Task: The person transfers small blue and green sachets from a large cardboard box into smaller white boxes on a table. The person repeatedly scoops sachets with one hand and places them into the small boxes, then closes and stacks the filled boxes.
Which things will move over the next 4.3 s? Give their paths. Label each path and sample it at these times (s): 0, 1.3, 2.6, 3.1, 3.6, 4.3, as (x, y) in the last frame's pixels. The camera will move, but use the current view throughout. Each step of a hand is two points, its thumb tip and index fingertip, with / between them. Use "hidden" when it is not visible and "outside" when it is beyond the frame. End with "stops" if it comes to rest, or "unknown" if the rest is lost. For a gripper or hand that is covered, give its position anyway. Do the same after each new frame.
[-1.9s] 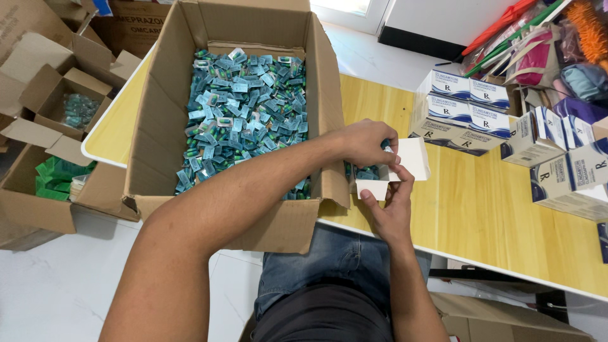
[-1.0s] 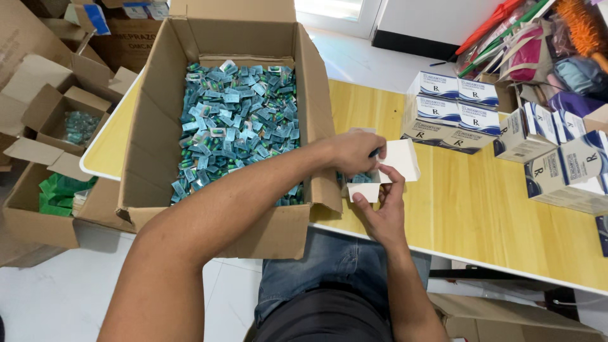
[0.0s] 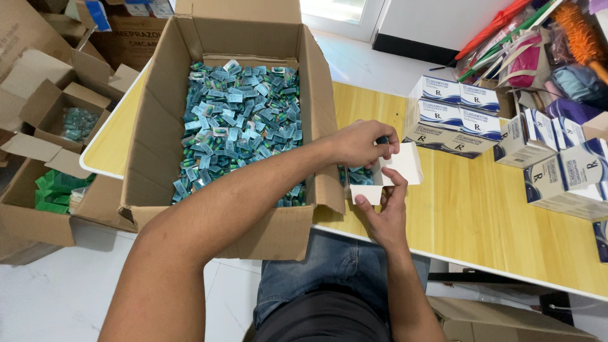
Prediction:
left hand: (392, 150)/(393, 151) (389, 151)/(392, 152) (388, 175)/(382, 168) (378, 126)/(378, 124) (320, 70)/(314, 57) (294, 133)/(294, 123)

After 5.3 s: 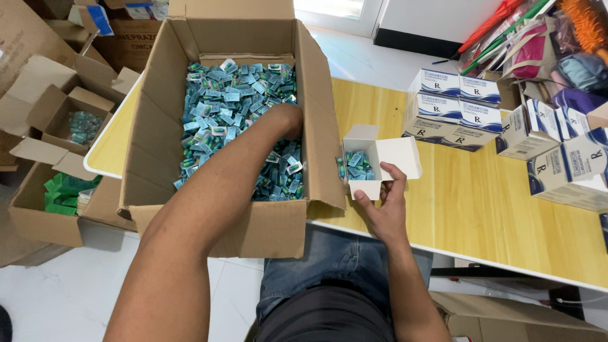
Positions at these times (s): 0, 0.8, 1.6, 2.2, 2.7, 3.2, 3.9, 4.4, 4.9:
small white carton: (363, 165) (362, 164) (362, 165) (363, 165) (364, 164) (364, 165) (367, 177) stops
handful of blue-green sachets: hidden hidden hidden hidden hidden (311, 72) (380, 146) (379, 157) (378, 160)
left hand: (290, 132)/(291, 129) (289, 132)/(291, 128) (298, 138)/(298, 124) (294, 145)/(299, 127) (284, 124)/(285, 117) (322, 75)/(319, 68) (389, 157)/(391, 148) (386, 170)/(389, 161) (383, 173)/(394, 160)

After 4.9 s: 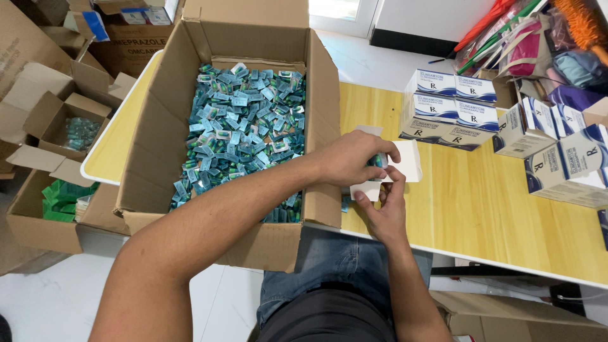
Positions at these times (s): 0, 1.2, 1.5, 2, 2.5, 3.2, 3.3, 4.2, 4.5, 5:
small white carton: (367, 182) (368, 180) (368, 151) (364, 154) (364, 154) (362, 153) stops
left hand: (383, 175)/(394, 161) (376, 178)/(381, 173) (371, 203)/(390, 178) (361, 213)/(377, 207) (361, 213)/(383, 197) (358, 217)/(375, 206) (358, 217)/(375, 206) (356, 220)/(377, 205) (355, 221)/(377, 207) (355, 217)/(371, 208)

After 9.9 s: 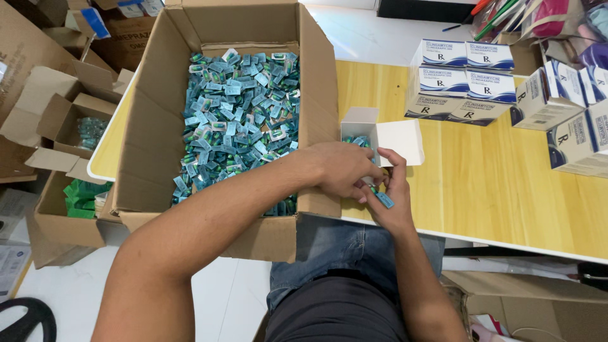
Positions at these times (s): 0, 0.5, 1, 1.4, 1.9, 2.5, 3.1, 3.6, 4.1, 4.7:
small white carton: (362, 141) (362, 144) (363, 143) (362, 144) (362, 144) (361, 144) (362, 144) (360, 145) (370, 154) (366, 152)
left hand: (362, 203)/(375, 187) (360, 201)/(373, 186) (360, 200)/(374, 185) (358, 193)/(384, 168) (353, 192)/(381, 159) (357, 192)/(384, 160) (360, 195)/(384, 159) (361, 195)/(382, 162) (362, 159)/(367, 132) (301, 144)/(305, 128)

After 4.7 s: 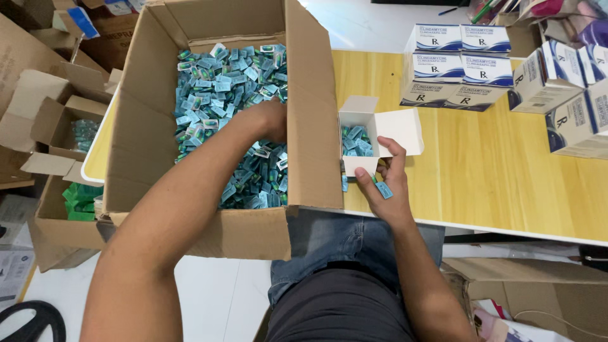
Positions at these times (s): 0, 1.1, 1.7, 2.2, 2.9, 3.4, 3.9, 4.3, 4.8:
small white carton: (359, 143) (357, 141) (360, 144) (362, 158) (362, 137) (361, 136) (364, 147) stops
handful of blue-green sachets: hidden hidden (355, 97) (371, 135) (369, 157) (367, 161) stops
left hand: (295, 137)/(298, 121) (256, 66)/(259, 53) (369, 103)/(369, 87) (379, 147)/(382, 133) (363, 167)/(377, 152) (363, 165)/(374, 151) (356, 160)/(365, 146) stops

